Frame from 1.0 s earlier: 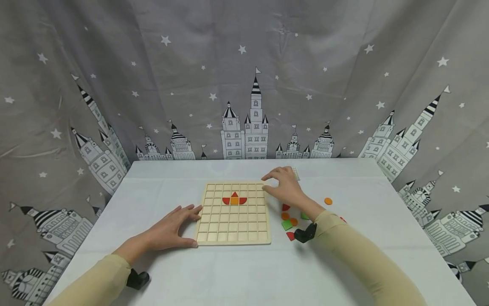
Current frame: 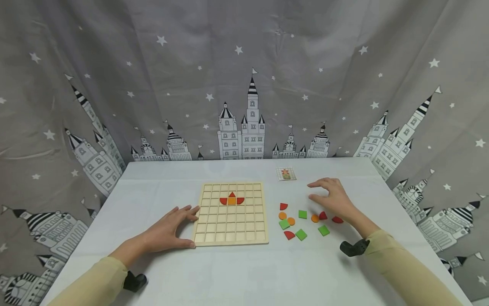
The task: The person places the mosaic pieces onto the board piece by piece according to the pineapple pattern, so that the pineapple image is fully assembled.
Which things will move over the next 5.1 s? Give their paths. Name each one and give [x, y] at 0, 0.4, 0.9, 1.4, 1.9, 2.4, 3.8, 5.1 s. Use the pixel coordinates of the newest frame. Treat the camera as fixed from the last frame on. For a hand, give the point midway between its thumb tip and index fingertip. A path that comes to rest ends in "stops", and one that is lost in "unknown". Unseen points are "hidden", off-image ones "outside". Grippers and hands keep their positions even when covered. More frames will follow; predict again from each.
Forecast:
orange circle mosaic piece: [315, 218] [315, 218] [315, 218] [315, 218] [315, 218] [315, 217] [250, 204] [231, 208]
right hand: [300, 191] [305, 210] [306, 218] [305, 218] [305, 218] [305, 218] [242, 205] [222, 208]

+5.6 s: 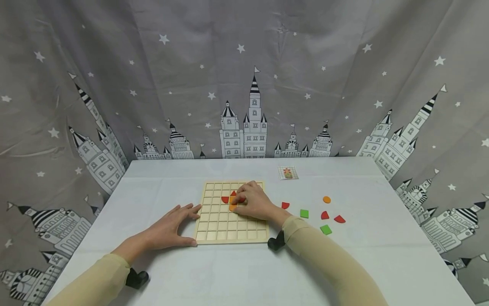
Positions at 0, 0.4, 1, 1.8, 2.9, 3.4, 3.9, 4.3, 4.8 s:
right hand: [224, 207] [226, 204] [265, 190] [307, 203] [317, 215] [326, 219] [328, 216] stops

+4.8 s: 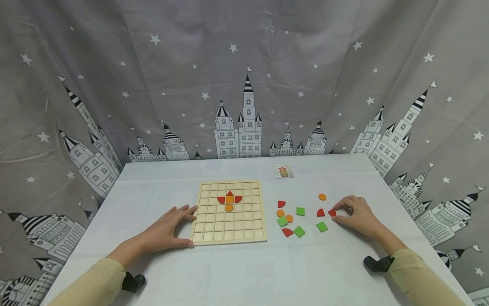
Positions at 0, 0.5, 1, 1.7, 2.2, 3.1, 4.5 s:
red quarter-circle mosaic piece: [332, 213] [333, 212] [332, 211] [332, 211] [330, 209] [261, 199] [238, 207]
right hand: [324, 212] [323, 211] [321, 211] [320, 211] [319, 210] [250, 199] [226, 207]

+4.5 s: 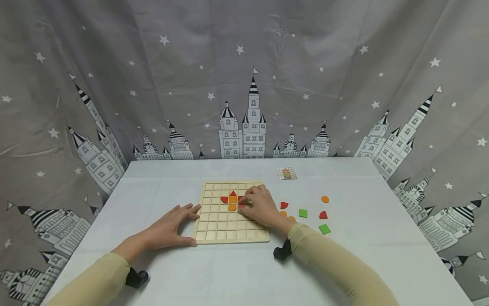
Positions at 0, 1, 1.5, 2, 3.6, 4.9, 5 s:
right hand: [230, 207] [243, 200] [272, 197] [281, 201] [273, 204] [275, 202] [275, 200]

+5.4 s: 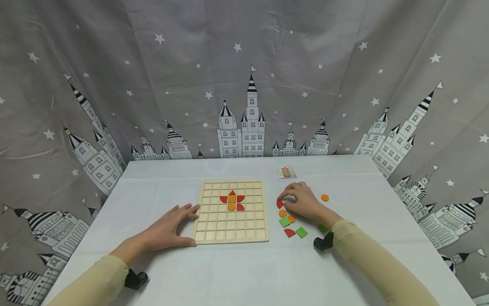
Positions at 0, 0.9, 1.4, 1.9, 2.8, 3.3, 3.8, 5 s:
red quarter-circle mosaic piece: [280, 204] [278, 206] [278, 206] [264, 200] [223, 207] stops
right hand: [272, 202] [271, 204] [271, 205] [257, 201] [217, 206] [216, 207] [218, 205] [290, 195]

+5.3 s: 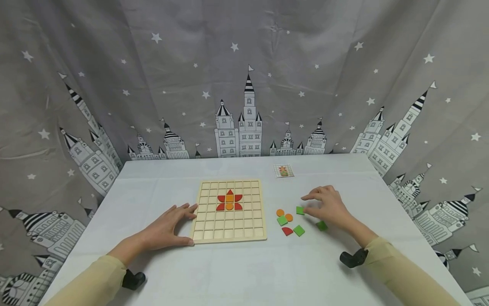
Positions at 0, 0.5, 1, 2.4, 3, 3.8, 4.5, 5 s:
green square mosaic piece: [300, 210] [300, 210] [300, 210] [281, 203] [249, 206] [229, 215] stops
right hand: [293, 204] [296, 210] [295, 210] [273, 204] [243, 207] [223, 214] [223, 214] [244, 203]

